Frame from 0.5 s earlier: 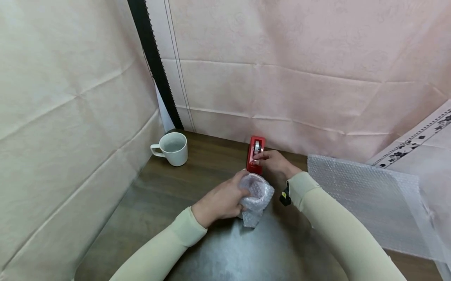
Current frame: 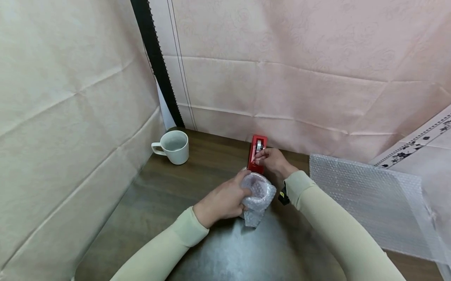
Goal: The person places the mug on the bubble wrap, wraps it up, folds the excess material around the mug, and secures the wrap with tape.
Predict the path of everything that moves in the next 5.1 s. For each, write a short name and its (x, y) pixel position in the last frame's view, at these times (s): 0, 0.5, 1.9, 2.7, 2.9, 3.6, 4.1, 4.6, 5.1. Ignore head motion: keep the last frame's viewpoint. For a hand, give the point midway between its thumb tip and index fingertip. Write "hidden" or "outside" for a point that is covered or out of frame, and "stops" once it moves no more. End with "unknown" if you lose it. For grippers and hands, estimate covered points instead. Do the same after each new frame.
bubble-wrapped mug: (256, 197) (257, 196) (259, 191) stops
left hand: (246, 202) (246, 201) (249, 197) (251, 194) (251, 193) (251, 191) (252, 192) (255, 192) (256, 193)
right hand: (255, 161) (258, 157) (261, 166) (261, 164) (261, 165) (259, 180) (267, 175) (260, 186) (262, 185)

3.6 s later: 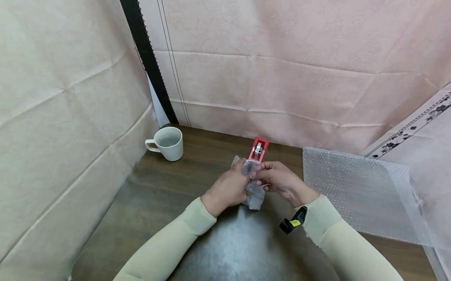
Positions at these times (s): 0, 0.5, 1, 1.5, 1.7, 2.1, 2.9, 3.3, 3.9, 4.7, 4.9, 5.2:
left hand: (246, 185) (247, 186) (250, 186) (251, 187) (251, 187) (249, 186) (250, 187) (247, 188) (253, 185) (253, 185) (253, 186) (256, 181)
right hand: (253, 174) (261, 169) (254, 180) (256, 178) (254, 182) (255, 187) (251, 188) (250, 189) (254, 188) (266, 158) (260, 157) (258, 158)

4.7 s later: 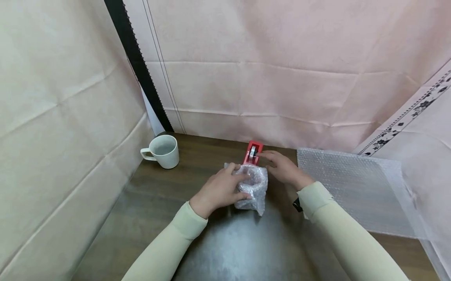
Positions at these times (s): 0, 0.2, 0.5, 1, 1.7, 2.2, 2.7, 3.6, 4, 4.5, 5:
bubble-wrapped mug: (252, 187) (252, 187) (252, 187) (253, 188) (251, 189) (246, 190) (241, 196) (245, 205) (246, 206) (247, 208) (247, 210)
left hand: (249, 187) (248, 188) (251, 183) (252, 181) (250, 183) (245, 181) (239, 187) (243, 196) (245, 198) stops
right hand: (260, 160) (255, 160) (253, 160) (249, 158) (249, 158) (250, 159) (251, 162) (253, 161) (260, 162) (259, 151) (257, 154)

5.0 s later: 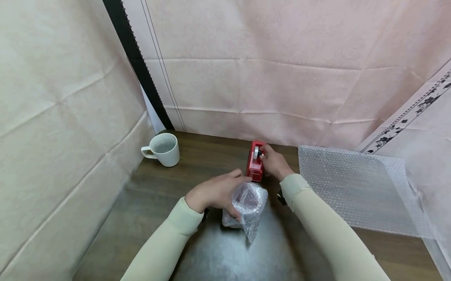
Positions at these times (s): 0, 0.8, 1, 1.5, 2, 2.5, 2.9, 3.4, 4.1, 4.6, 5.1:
left hand: (245, 200) (246, 200) (247, 204) (245, 207) (245, 205) (245, 204) (245, 205) (246, 204) (245, 205) (245, 208) (245, 210)
right hand: (258, 152) (256, 146) (258, 144) (251, 172) (245, 175) (245, 175) (243, 172) (244, 174) (245, 176) (247, 177) (254, 175)

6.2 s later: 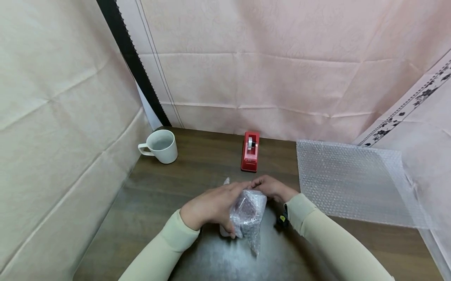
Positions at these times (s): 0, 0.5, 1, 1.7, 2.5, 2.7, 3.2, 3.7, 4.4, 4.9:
bubble-wrapped mug: (247, 215) (247, 216) (245, 208) (244, 200) (248, 202) (248, 201) (248, 196) (247, 199) stops
left hand: (241, 209) (242, 213) (240, 206) (238, 196) (245, 196) (244, 191) (236, 190) (243, 191) stops
right hand: (248, 191) (248, 196) (250, 193) (247, 183) (253, 182) (255, 183) (262, 189) (259, 192) (250, 195) (248, 190)

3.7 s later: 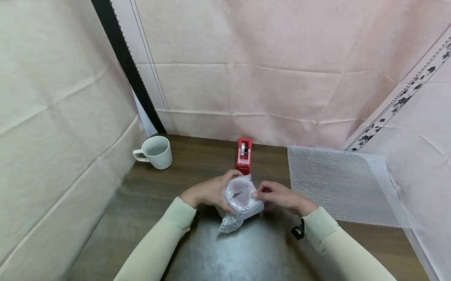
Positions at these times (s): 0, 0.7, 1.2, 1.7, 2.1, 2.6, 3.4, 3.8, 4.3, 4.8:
right hand: (253, 194) (244, 197) (242, 192) (243, 194) (244, 189) (246, 192) (242, 163) (242, 161) (242, 166) (243, 170)

